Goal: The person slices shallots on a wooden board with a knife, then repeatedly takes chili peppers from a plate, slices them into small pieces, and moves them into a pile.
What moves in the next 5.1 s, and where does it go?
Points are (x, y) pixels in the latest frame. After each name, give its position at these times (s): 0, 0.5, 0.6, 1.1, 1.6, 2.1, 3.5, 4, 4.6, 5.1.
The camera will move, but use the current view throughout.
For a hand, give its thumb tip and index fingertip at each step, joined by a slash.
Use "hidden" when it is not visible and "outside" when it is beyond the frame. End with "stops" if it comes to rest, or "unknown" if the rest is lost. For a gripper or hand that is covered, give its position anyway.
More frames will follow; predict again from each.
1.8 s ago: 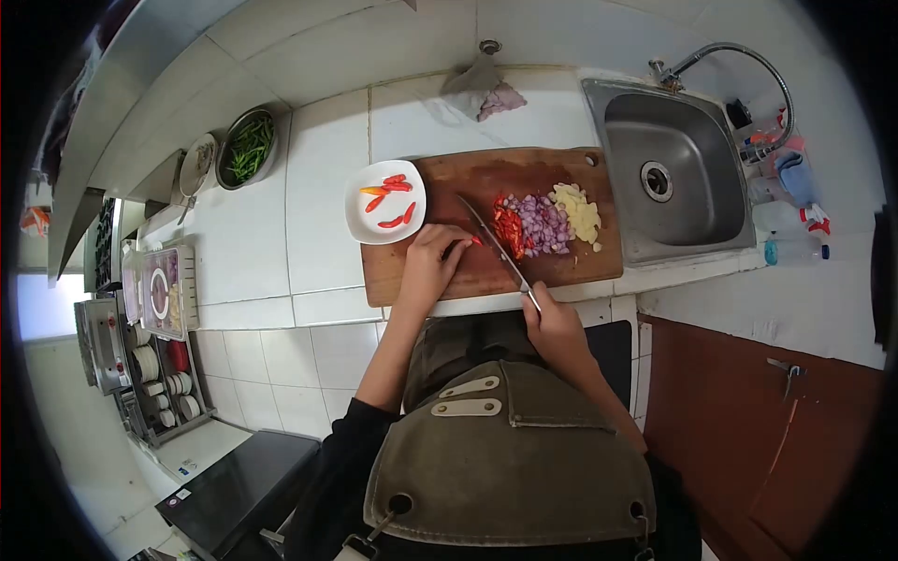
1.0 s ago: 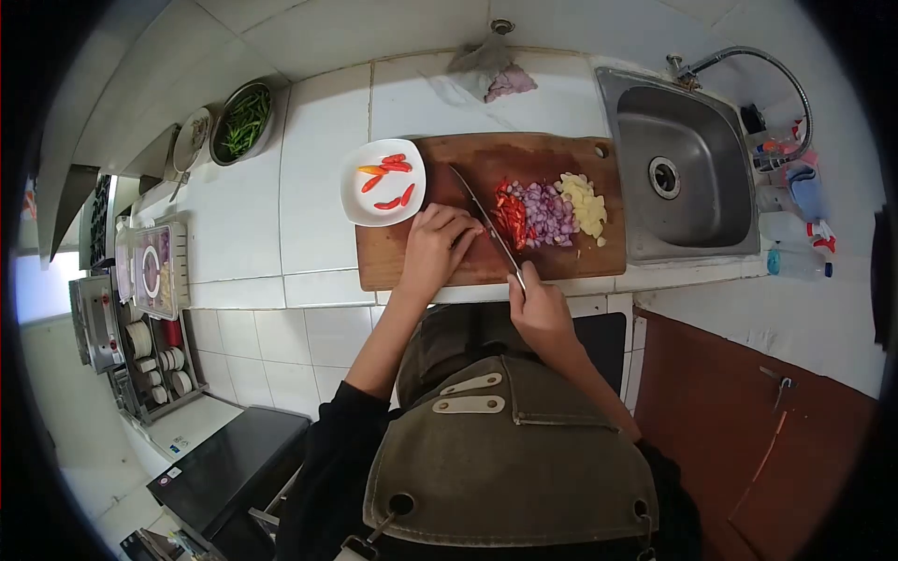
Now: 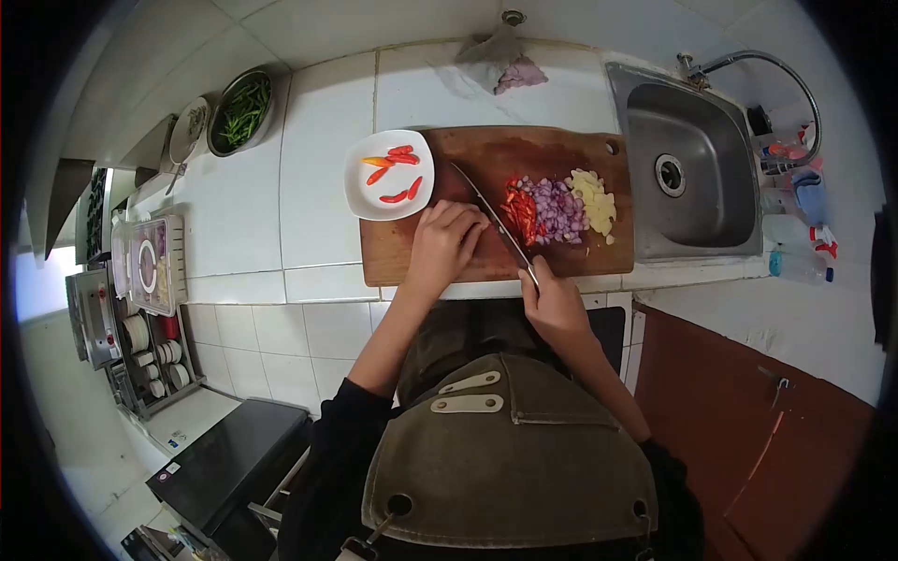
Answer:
kitchen knife: (500, 224) (528, 236) (524, 240) (506, 259) (539, 228) (512, 224) (519, 251) (504, 234) (515, 248) (510, 239)
red chili pepper: (377, 175) (377, 175) (377, 175) (377, 175) (377, 175) (375, 175) (489, 231) stops
left hand: (480, 229)/(481, 222) (475, 223)/(476, 217) (472, 223)/(472, 218) (446, 217)/(449, 210) (346, 179)/(342, 170) (369, 183)/(367, 175) (484, 235)/(486, 226) (479, 233)/(481, 223) stops
right hand: (520, 275)/(533, 273) (544, 290)/(552, 293) (542, 294)/(552, 295) (531, 310)/(544, 309) (549, 290)/(560, 287) (530, 283)/(541, 284) (539, 308)/(551, 309) (525, 288)/(536, 282) (536, 308)/(548, 306) (525, 291)/(536, 286)

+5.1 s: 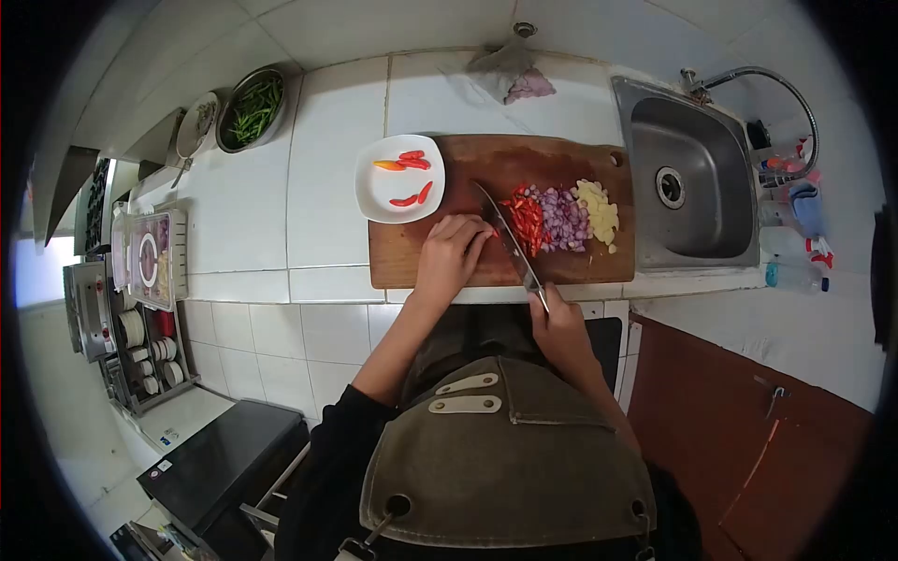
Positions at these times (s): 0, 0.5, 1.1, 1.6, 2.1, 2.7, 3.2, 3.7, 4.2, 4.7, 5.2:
kitchen knife: (516, 245) (517, 251) (535, 245) (543, 244) (527, 250) (517, 249) (530, 248) (527, 251) (525, 253) (528, 250) (512, 242)
red chili pepper: (404, 201) (404, 201) (404, 201) (404, 201) (404, 201) (406, 189) (496, 234) stops
left hand: (486, 236)/(485, 229) (484, 235)/(484, 228) (485, 232)/(487, 221) (365, 190)/(363, 178) (365, 183)/(365, 171) (408, 197)/(403, 188) (489, 235)/(492, 228) (488, 237)/(493, 227) stops
right hand: (530, 297)/(540, 292) (532, 306)/(542, 298) (546, 299)/(553, 305) (554, 300)/(560, 303) (541, 306)/(550, 311) (537, 298)/(547, 303) (544, 298)/(553, 302) (543, 301)/(556, 303) (542, 309)/(557, 307) (543, 303)/(552, 302) (533, 293)/(546, 292)

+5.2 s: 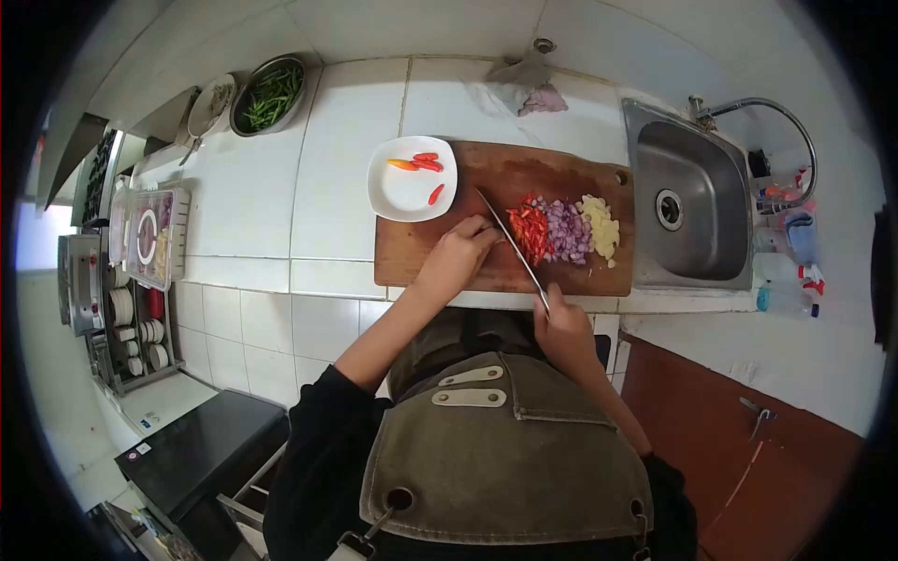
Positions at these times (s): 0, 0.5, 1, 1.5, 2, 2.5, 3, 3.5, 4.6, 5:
kitchen knife: (516, 250) (539, 260) (524, 263) (530, 255) (517, 255) (515, 269) (524, 249) (514, 269) (527, 271) (523, 273)
red chili pepper: (428, 165) (428, 165) (428, 165) (428, 165) (428, 165) (428, 165) (428, 165) (432, 166) (502, 248) (502, 248)
left hand: (490, 246)/(497, 238) (494, 244)/(498, 238) (492, 243)/(493, 237) (489, 242)/(491, 236) (490, 242)/(491, 236) (441, 187)/(442, 179) (435, 197)/(425, 187) (426, 174)/(436, 163) (494, 250)/(497, 241) (493, 250)/(497, 241)
right hand: (533, 300)/(546, 300) (549, 311)/(557, 312) (535, 316)/(546, 312) (536, 307)/(547, 305) (528, 302)/(539, 305) (526, 317)/(535, 323) (534, 299)/(542, 301) (530, 316)/(541, 320) (538, 320)/(549, 321) (539, 327)/(552, 326)

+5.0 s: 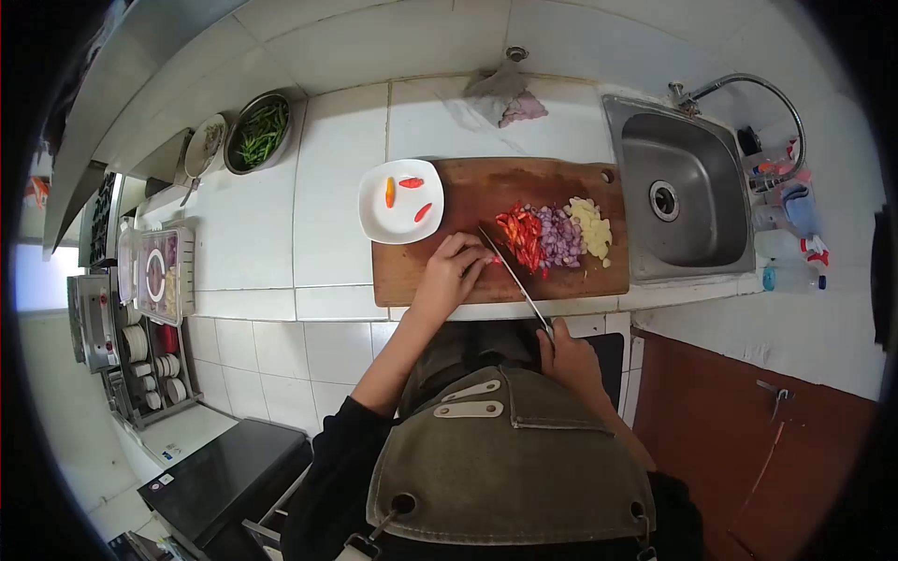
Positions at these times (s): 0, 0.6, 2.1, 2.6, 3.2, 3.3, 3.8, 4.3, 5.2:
left hand: (485, 262)/(488, 254) (484, 262)/(485, 255) (479, 257)/(483, 253) (479, 257)/(484, 251) (478, 259)/(482, 252) (478, 258)/(480, 251) (478, 259)/(481, 252) (426, 234)/(429, 222) (405, 191)/(410, 179)
right hand: (538, 334)/(552, 331) (534, 327)/(546, 324) (542, 324)/(555, 326) (535, 322)/(548, 323) (541, 324)/(552, 328) (538, 327)/(552, 331) (525, 316)/(537, 322) (529, 324)/(543, 327) (534, 316)/(544, 321)

